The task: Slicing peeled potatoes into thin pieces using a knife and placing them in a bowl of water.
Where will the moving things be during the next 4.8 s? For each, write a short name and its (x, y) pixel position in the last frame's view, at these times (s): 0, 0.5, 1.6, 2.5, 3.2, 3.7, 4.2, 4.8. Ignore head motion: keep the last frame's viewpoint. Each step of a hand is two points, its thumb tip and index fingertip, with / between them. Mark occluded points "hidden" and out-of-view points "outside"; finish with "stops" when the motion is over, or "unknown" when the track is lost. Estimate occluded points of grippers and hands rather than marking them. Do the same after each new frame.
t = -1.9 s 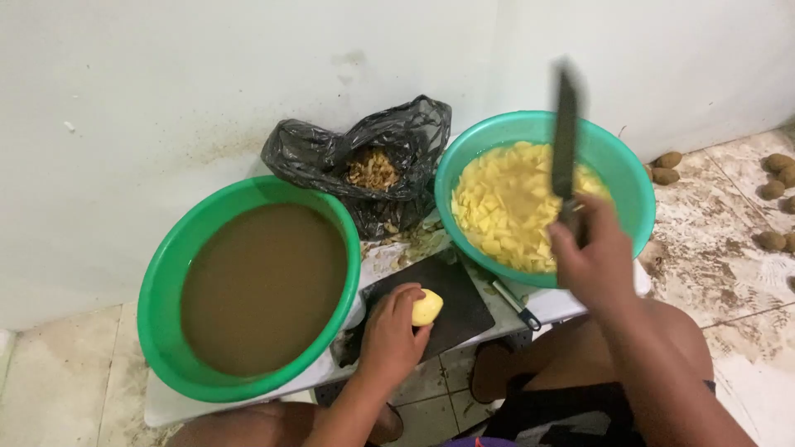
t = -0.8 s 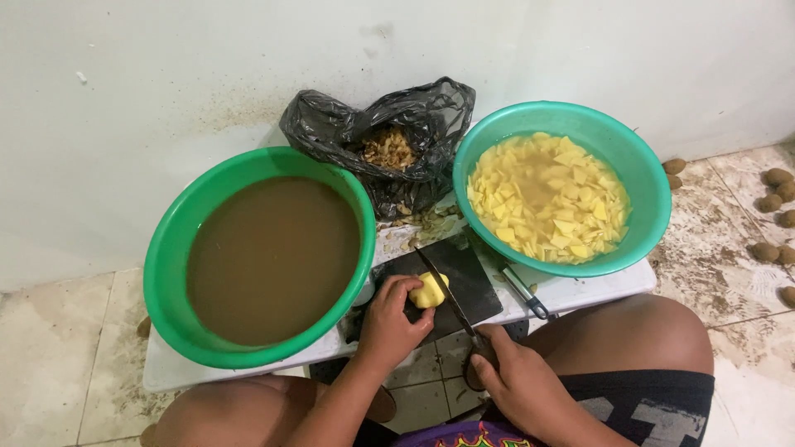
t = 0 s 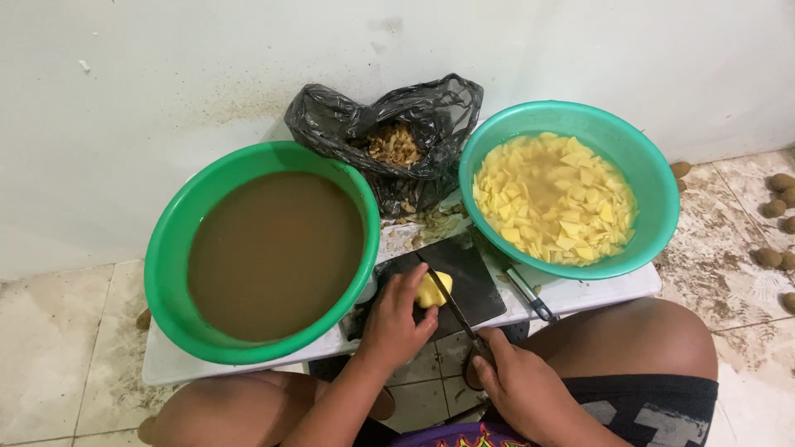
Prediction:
kitchen knife: (458, 315) (458, 316) (459, 310) (453, 320) (450, 327) (456, 321) (449, 326) (450, 333)
peeled potato: (432, 289) (432, 290) (422, 294) (422, 290) (414, 291) (417, 295) stops
left hand: (431, 310)/(424, 266) (430, 311)/(429, 265) (421, 316)/(425, 278) (418, 308)/(415, 285) (417, 305)/(410, 281) (424, 313)/(405, 286) (413, 309)/(406, 294) (413, 312)/(408, 280)
right hand: (481, 366)/(483, 340) (477, 362)/(487, 353) (480, 350)/(478, 344) (474, 366)/(480, 362) (470, 361)/(471, 367) (478, 364)/(478, 356) (473, 373)/(479, 363) (470, 376)/(483, 372)

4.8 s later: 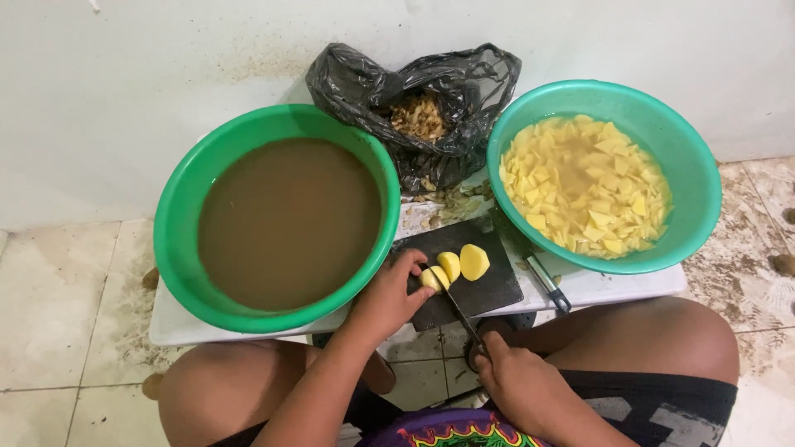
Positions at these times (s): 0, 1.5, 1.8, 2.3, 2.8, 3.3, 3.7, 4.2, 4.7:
kitchen knife: (462, 318) (471, 302) (465, 303) (467, 309) (474, 312) (470, 312) (468, 316) (480, 324) (471, 312)
right hand: (481, 362)/(494, 359) (491, 352)/(499, 342) (486, 353)/(488, 341) (494, 360)/(495, 349) (500, 365)/(502, 352) (498, 363)/(501, 360) (492, 364)/(497, 362) (512, 379)/(519, 378) (500, 365)/(502, 360)

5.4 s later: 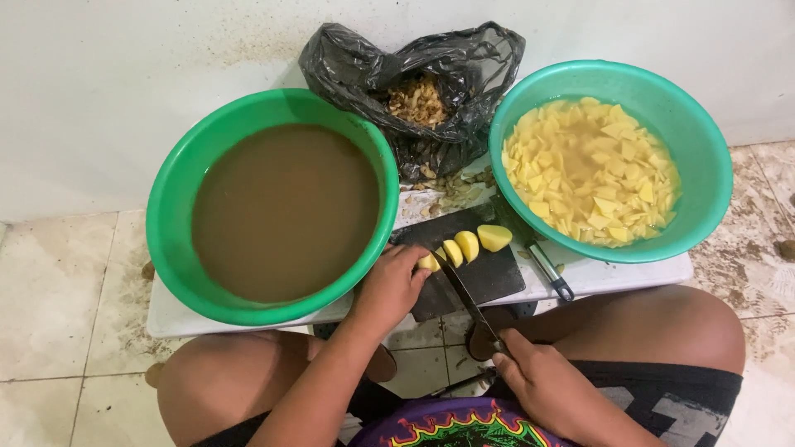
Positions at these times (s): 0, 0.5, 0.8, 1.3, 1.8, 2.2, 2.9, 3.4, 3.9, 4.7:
kitchen knife: (471, 305) (471, 313) (480, 319) (479, 308) (469, 306) (468, 315) (484, 319) (467, 309) (467, 317) (480, 316)
right hand: (500, 358)/(500, 356) (493, 359)/(498, 352) (511, 371)/(514, 367) (507, 361)/(507, 355) (497, 361)/(500, 354) (491, 361)/(497, 359) (518, 375)/(521, 367) (495, 361)/(501, 357) (489, 361)/(496, 365) (513, 370)/(515, 369)

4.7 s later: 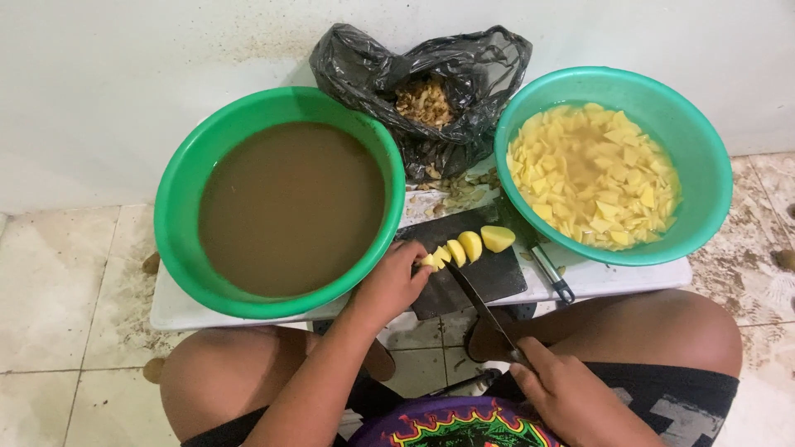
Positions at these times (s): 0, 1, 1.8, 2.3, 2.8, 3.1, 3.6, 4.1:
kitchen knife: (486, 315) (472, 308) (479, 318) (471, 307) (471, 308) (470, 309) (474, 318) (479, 314)
left hand: (425, 271)/(421, 261) (426, 271)/(424, 262) (425, 272)/(437, 256) (425, 272)/(421, 263) (425, 272)/(421, 263) (424, 272)/(422, 264) (424, 271)/(434, 255) (423, 269)/(420, 264)
right hand: (518, 370)/(520, 369) (499, 364)/(505, 358) (511, 372)/(514, 368) (499, 360)/(505, 356) (497, 362)/(504, 360) (496, 364)/(505, 364) (504, 365)/(507, 373) (507, 371)/(514, 362)

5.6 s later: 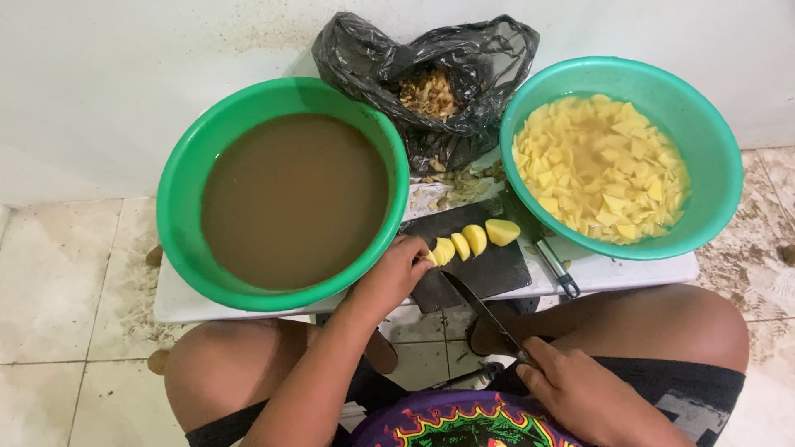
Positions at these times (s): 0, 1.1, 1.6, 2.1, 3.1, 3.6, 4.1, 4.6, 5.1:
kitchen knife: (491, 323) (469, 309) (481, 316) (479, 301) (483, 287) (485, 294) stops
left hand: (427, 264)/(423, 260) (423, 266)/(423, 259) (423, 264)/(433, 246) (423, 265)/(422, 254) (430, 271)/(427, 253) (430, 262)/(446, 233) (440, 260)/(445, 246) (443, 262)/(453, 251) (446, 267)/(455, 248)
right hand: (525, 372)/(530, 377) (490, 354)/(499, 353) (513, 365)/(523, 371) (511, 358)/(509, 342) (510, 343)/(503, 319) (508, 342)/(503, 322) (509, 336)/(495, 321) stops

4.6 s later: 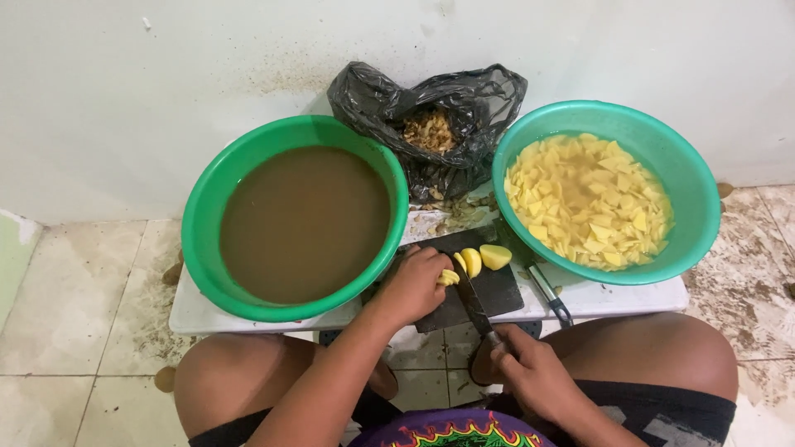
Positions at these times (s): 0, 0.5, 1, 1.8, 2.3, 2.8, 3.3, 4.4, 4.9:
kitchen knife: (478, 315) (477, 316) (478, 316) (480, 317) (478, 318) (474, 314) (491, 335) (581, 288) (596, 272)
peeled potato: hidden hidden hidden hidden (444, 287) (429, 285) (438, 285) (427, 285) (427, 286)
left hand: (439, 284)/(448, 273) (442, 288)/(450, 271) (442, 291)/(445, 280) (446, 285)/(447, 275) (505, 206)/(497, 159) (429, 296)/(428, 282) (435, 293)/(436, 281) (429, 293)/(429, 265) (428, 294)/(427, 269)
right hand: (502, 356)/(489, 340) (499, 357)/(486, 339) (500, 358)/(489, 339) (501, 360)/(490, 339) (502, 360)/(491, 334) (502, 367)/(491, 335) (529, 393)/(518, 367) (596, 329)/(590, 303) (605, 326)/(613, 298)

